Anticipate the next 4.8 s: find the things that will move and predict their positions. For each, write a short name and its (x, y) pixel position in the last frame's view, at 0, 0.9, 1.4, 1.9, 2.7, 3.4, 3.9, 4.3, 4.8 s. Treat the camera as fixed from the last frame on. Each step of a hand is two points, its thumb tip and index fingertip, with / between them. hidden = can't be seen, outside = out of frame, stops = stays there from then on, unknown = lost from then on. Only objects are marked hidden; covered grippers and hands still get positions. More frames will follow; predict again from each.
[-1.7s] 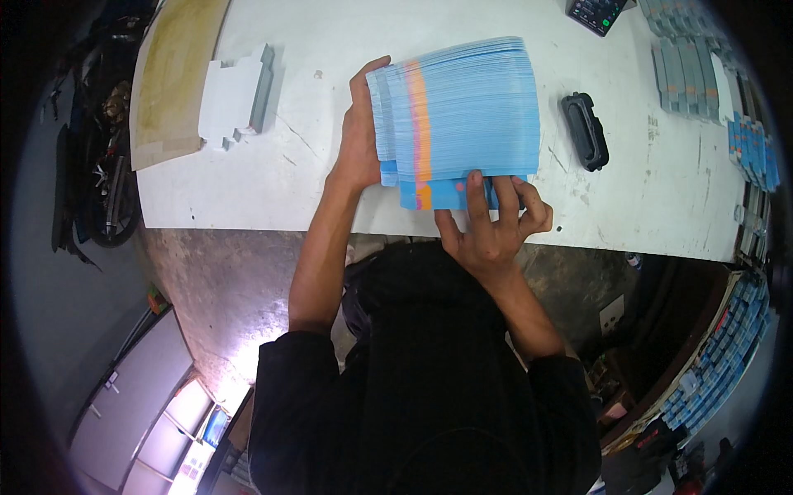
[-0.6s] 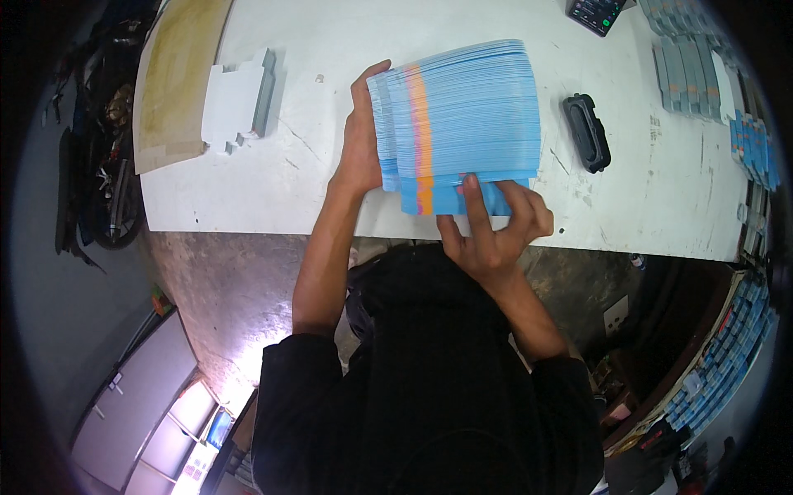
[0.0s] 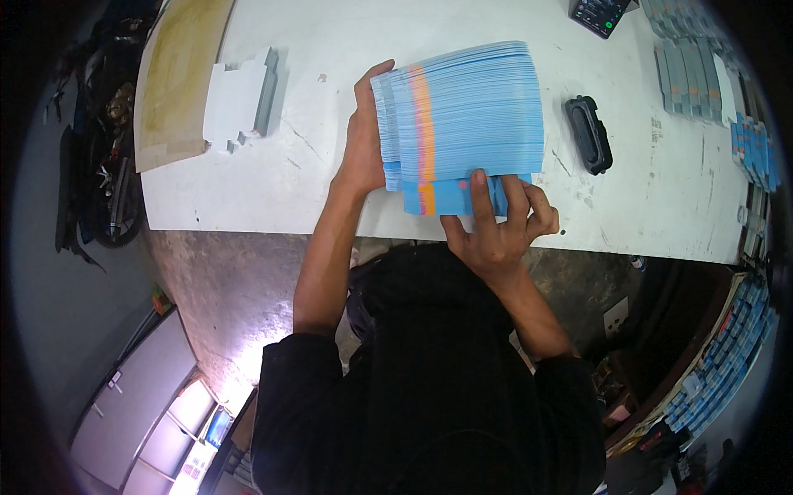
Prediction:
large stack of blue flat cartons: (462, 114) (461, 113) (462, 112) (461, 111) (462, 110) (452, 113) (438, 104) (441, 106) (454, 108)
small bundle of blue flat cartons: hidden hidden hidden hidden hidden (458, 192) (492, 196) (641, 205) (645, 204)
left hand: (433, 139)/(382, 64) (433, 141)/(382, 62) (431, 139)/(381, 62) (433, 140)/(382, 62) (434, 141)/(381, 62) (425, 118)/(370, 69) (428, 151)/(369, 69) (425, 142)/(379, 70) (428, 141)/(377, 65)
right hand: (450, 203)/(473, 168) (441, 205)/(469, 168) (441, 203)/(469, 170) (445, 206)/(468, 174) (446, 203)/(468, 166) (466, 195)/(463, 173) (512, 227)/(513, 206) (656, 204)/(654, 209) (477, 214)/(514, 179)

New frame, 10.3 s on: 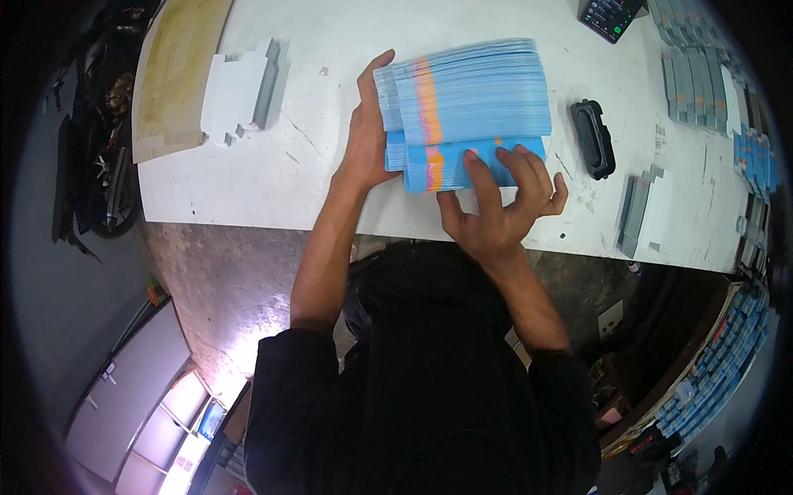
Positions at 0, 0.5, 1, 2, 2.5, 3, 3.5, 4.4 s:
left hand: (439, 139)/(389, 54) (439, 137)/(385, 54) (440, 141)/(386, 55) (440, 138)/(385, 56) (438, 134)/(384, 55) (439, 136)/(385, 54) (439, 136)/(385, 54) (410, 99)/(376, 63)
right hand: (444, 183)/(474, 149) (443, 177)/(476, 138) (445, 178)/(470, 138) (443, 174)/(465, 136) (448, 172)/(465, 136) (447, 174)/(466, 138) (449, 167)/(465, 129) (459, 178)/(462, 144)

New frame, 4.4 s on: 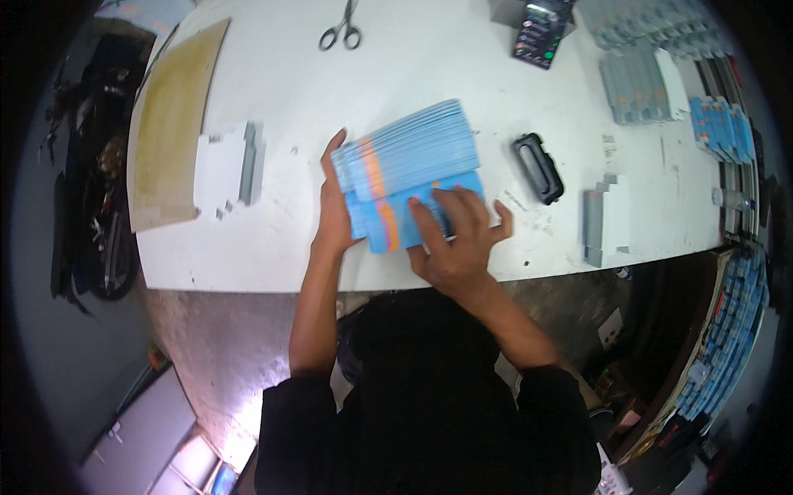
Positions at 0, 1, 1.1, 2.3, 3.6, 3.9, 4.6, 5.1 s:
large stack of blue flat cartons: (408, 151) (385, 148) (384, 148) (397, 145) (415, 156) stops
small bundle of blue flat cartons: (413, 214) (609, 253) (621, 248) (609, 227) stops
left hand: (370, 165)/(340, 135) (368, 179)/(336, 139) (367, 181)/(336, 142) (362, 177)/(338, 137) (380, 181)/(366, 144) stops
right hand: (419, 230)/(416, 201) (622, 272)/(625, 225) (649, 276)/(647, 228) (588, 245)/(581, 217) (423, 216)/(428, 182) (424, 212)/(434, 183) (420, 216)/(430, 182) (419, 213)/(424, 180)

